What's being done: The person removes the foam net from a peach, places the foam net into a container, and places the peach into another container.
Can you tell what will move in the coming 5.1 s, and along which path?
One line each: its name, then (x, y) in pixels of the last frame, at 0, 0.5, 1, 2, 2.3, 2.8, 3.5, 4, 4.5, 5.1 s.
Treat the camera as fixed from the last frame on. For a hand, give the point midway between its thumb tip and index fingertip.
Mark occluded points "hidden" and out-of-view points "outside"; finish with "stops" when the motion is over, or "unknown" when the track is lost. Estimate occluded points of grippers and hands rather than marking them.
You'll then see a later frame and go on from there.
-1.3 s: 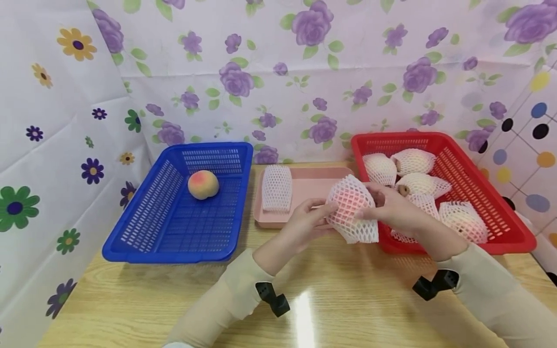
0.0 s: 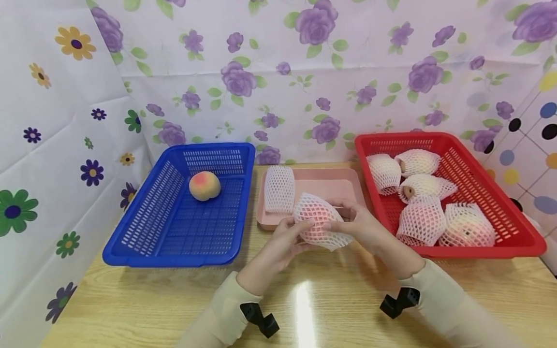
pink-red peach: (317, 221) (314, 221) (315, 220) (318, 221) (316, 225) (314, 226) (314, 228) (311, 227) (307, 224) (305, 224)
left hand: (312, 219) (307, 216) (304, 214) (300, 219) (294, 217) (291, 216) (293, 220) stops

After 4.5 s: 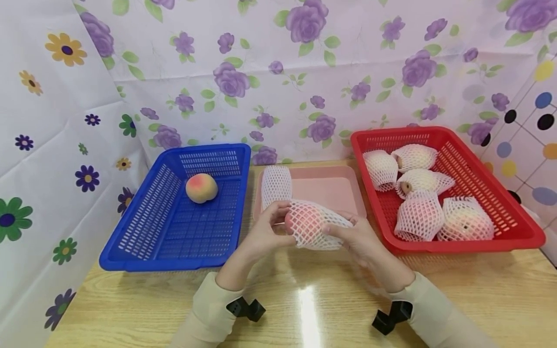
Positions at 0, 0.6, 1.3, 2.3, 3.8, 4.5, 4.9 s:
pink-red peach: (304, 223) (302, 223) (295, 217) (285, 225) (266, 218) (254, 204) (239, 187)
white foam net: (318, 225) (319, 224) (315, 219) (316, 224) (309, 213) (312, 181) (316, 162)
left hand: (292, 220) (292, 222) (285, 216) (282, 221) (261, 215) (248, 201) (234, 183)
right hand: (318, 219) (321, 219) (324, 216) (333, 220) (324, 215) (334, 180) (334, 157)

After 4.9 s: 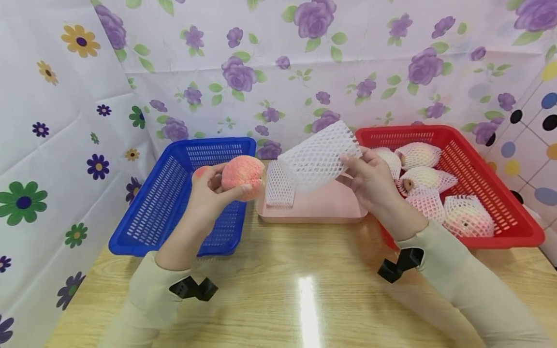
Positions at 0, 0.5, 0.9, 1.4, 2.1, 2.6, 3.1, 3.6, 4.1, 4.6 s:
pink-red peach: (244, 178) (226, 142) (224, 141) (231, 149) (233, 163) (233, 164) (231, 171) stops
white foam net: (319, 156) (310, 139) (315, 149) (316, 154) (310, 167) (307, 180) (300, 175) (299, 174) (305, 179) (305, 179)
left hand: (239, 174) (221, 141) (220, 140) (231, 151) (230, 165) (231, 167) (230, 172) (230, 170) (229, 159) (239, 149)
right hand: (338, 152) (332, 136) (333, 141) (331, 145) (325, 160) (316, 169) (312, 171) (311, 171) (312, 166) (313, 153)

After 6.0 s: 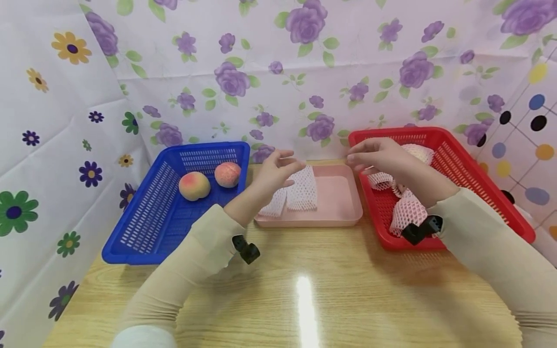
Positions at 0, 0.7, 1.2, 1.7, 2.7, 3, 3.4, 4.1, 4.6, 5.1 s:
pink and yellow peach: (411, 212) (411, 212) (411, 212) (411, 212) (414, 214) (411, 212) (404, 209) (401, 209) stops
white foam net: (409, 214) (409, 214) (409, 214) (409, 214) (412, 215) (409, 213) (403, 211) stops
left hand: (296, 159) (327, 169) (344, 184) (361, 195) (368, 204) stops
right hand: (343, 157) (381, 173) (398, 185) (409, 197) (411, 210) (407, 208) (398, 204) (394, 205) stops

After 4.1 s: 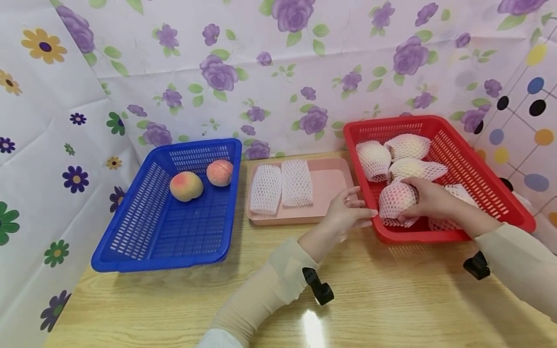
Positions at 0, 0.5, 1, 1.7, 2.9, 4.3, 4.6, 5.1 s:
pink and yellow peach: (399, 201) (396, 200) (397, 200) (400, 199) (407, 187) (358, 196) (343, 201) (334, 208)
white foam net: (398, 203) (396, 202) (396, 201) (399, 201) (401, 190) (353, 198) (338, 203) (329, 209)
left hand: (365, 198) (364, 198) (364, 198) (364, 198) (361, 198) (341, 189) (326, 193) (321, 202)
right hand: (391, 198) (387, 197) (388, 197) (390, 195) (396, 184) (348, 193) (334, 197) (327, 205)

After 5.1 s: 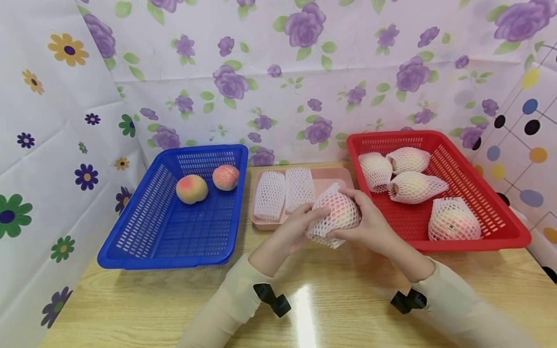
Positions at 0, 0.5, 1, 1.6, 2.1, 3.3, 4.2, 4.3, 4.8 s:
pink and yellow peach: (338, 215) (324, 218) (314, 222) (313, 221) (313, 220) (313, 216) (310, 215) (310, 216) (315, 225)
white foam net: (332, 216) (319, 219) (311, 222) (312, 221) (311, 220) (312, 216) (312, 215) (313, 216) (317, 226)
left hand: (324, 208) (311, 210) (302, 213) (300, 213) (301, 215) (297, 208) (297, 208) (298, 209) (305, 216)
right hand: (330, 211) (319, 216) (321, 204) (323, 210) (322, 212) (323, 212) (321, 215) (323, 212) (317, 220)

